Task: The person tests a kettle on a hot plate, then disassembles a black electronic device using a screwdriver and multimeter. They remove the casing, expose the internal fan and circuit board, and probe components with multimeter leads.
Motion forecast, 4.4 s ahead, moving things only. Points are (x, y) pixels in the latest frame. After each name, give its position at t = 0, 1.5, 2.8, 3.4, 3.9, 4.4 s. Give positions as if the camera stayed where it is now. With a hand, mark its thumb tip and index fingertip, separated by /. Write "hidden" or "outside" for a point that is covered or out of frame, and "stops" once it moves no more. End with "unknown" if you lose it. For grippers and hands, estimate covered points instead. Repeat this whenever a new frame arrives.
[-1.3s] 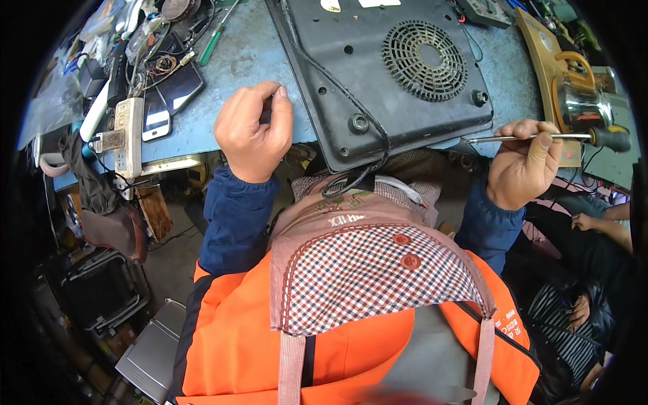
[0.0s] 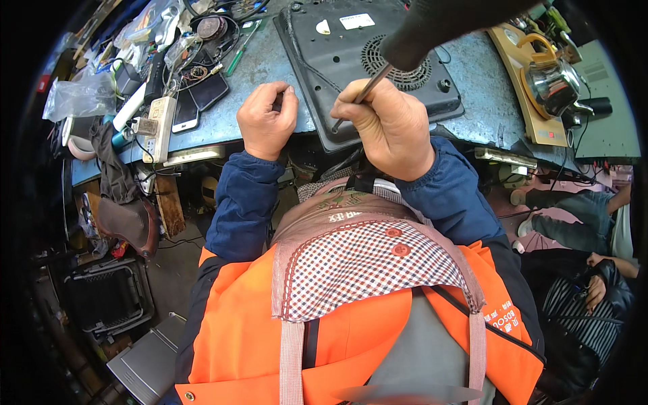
screwdriver with black and yellow handle: (397, 59) (305, 70) (448, 15) (311, 11) (310, 15) (296, 22)
left hand: (289, 88)/(287, 89) (336, 105)/(336, 92) (300, 95)/(297, 91) outside outside outside
right hand: (334, 115)/(340, 101) (316, 135)/(311, 109) (358, 70)/(357, 52) (310, 70)/(314, 59) (309, 71)/(312, 60) (305, 66)/(301, 52)

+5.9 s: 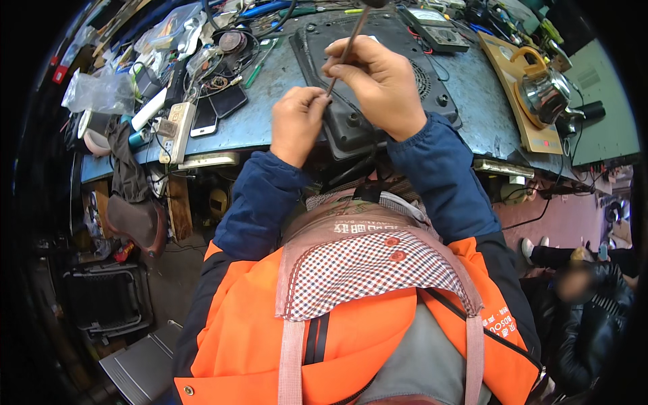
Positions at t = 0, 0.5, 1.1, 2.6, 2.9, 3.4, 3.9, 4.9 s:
screwdriver with black and yellow handle: (359, 24) (516, 77) (468, 116) (430, 76) (441, 63) (486, 91) (502, 79) (460, 80)
black induction cooker body with fan and coil: (373, 77) (373, 77) (381, 88) (376, 84) stops
left hand: (323, 97)/(317, 92) (333, 78)/(331, 67) (339, 131)/(334, 119) (458, 111)/(467, 100) (441, 107)/(440, 85) (426, 149)/(434, 131) (366, 71)/(359, 70) (520, 45)/(510, 18)
right hand: (339, 66)/(335, 52) (479, 89)/(482, 79) (452, 142)/(453, 133) (421, 133)/(433, 111) (435, 133)/(442, 115) (455, 132)/(457, 113) (469, 93)/(471, 80) (435, 93)/(438, 86)

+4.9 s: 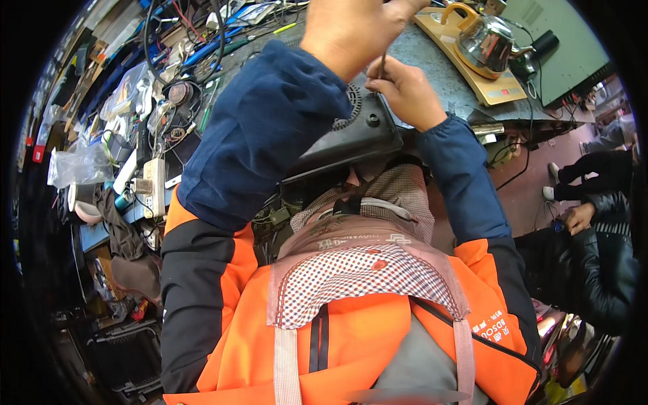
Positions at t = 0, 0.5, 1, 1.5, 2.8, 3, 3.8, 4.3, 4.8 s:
screwdriver with black and yellow handle: (383, 61) (387, 29) (389, 24) (400, 20) outside outside outside outside outside
left hand: (419, 1)/outside (403, 53)/(394, 41) (398, 51)/(378, 48) (361, 91)/(361, 79) outside outside outside/(289, 0) (287, 15)/(290, 4) (308, 39)/(310, 36)
right hand: (370, 82)/(371, 74) (367, 85)/(372, 79) (370, 81)/(372, 73) (370, 57)/(363, 38) (319, 29)/(317, 23) (317, 33)/(314, 25) (308, 26)/(309, 21) (308, 28)/(306, 19) (309, 21)/(315, 15)

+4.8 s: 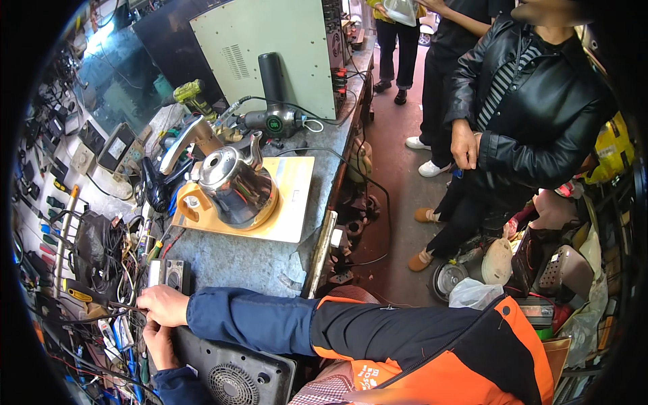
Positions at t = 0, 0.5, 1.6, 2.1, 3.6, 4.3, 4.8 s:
screwdriver with black and yellow handle: (105, 300) (103, 289) (119, 265) (109, 344) (107, 358) (122, 369) (135, 388)
left hand: (166, 318)/(164, 312) (166, 316)/(166, 311) (163, 394)/(157, 391) (158, 373)/(156, 364) (156, 370)/(163, 376) (165, 373)/(165, 372) (150, 376)/(144, 367)
right hand: (150, 316)/(146, 307) (150, 316)/(144, 307) (145, 314)/(141, 307) (139, 371)/(135, 366) (153, 380)/(148, 374) (152, 387)/(146, 379) outside

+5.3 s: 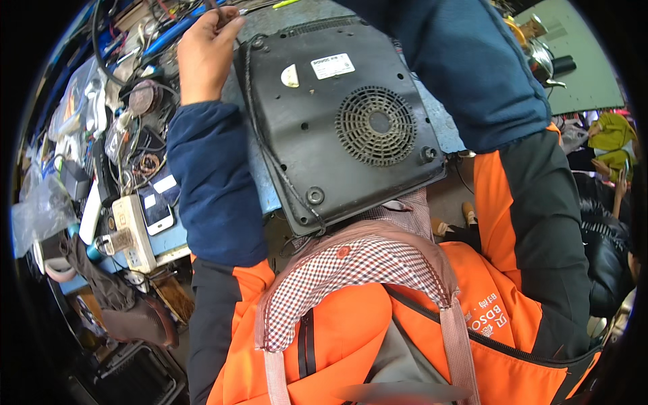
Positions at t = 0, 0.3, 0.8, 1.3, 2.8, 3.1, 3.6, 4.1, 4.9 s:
screwdriver with black and yellow handle: (215, 6) (220, 12) (231, 25) (215, 12) (454, 70) (456, 80) (456, 80) (456, 80) hidden
black induction cooker body with fan and coil: (339, 122) (339, 122) (339, 122) (339, 122) (339, 122) (341, 111) (446, 134) (518, 59) (386, 108)
black cooker top cover with green circuit board: hidden hidden hidden hidden hidden hidden (383, 97) (423, 9) (464, 78)
left hand: (241, 17)/(231, 18) (238, 17)/(222, 25) (247, 38)/(234, 39) (228, 58)/(230, 41) (226, 46)/(226, 40) (251, 135)/(235, 107) (292, 202)/(278, 170) (459, 144)/(466, 38) (309, 169)/(204, 119)

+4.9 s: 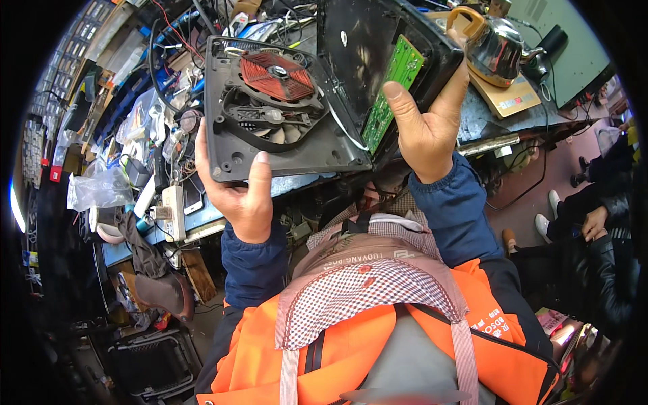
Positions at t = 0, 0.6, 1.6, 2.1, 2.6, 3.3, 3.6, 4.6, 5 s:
black induction cooker body with fan and coil: (278, 106) (279, 130) (270, 149) (273, 148) (266, 153) (261, 150) stops
black cooker top cover with green circuit board: (383, 71) (403, 80) (394, 100) (385, 104) (382, 120) (383, 113) (391, 79) stops
left hand: (262, 156)/(204, 127) (236, 195)/(210, 175) (216, 219)/(206, 199) (216, 211)/(212, 199) (207, 212)/(204, 200) (202, 211)/(194, 200) (257, 190)/(254, 168) (316, 152)/(306, 129) (317, 155)/(307, 131)
right hand: (386, 84)/(438, 35) (438, 88)/(476, 67) (452, 126)/(468, 106) (445, 154)/(461, 126) (438, 178)/(458, 146) (455, 154)/(453, 134) (424, 182)/(416, 179) (301, 100)/(303, 93) (300, 97)/(301, 92)

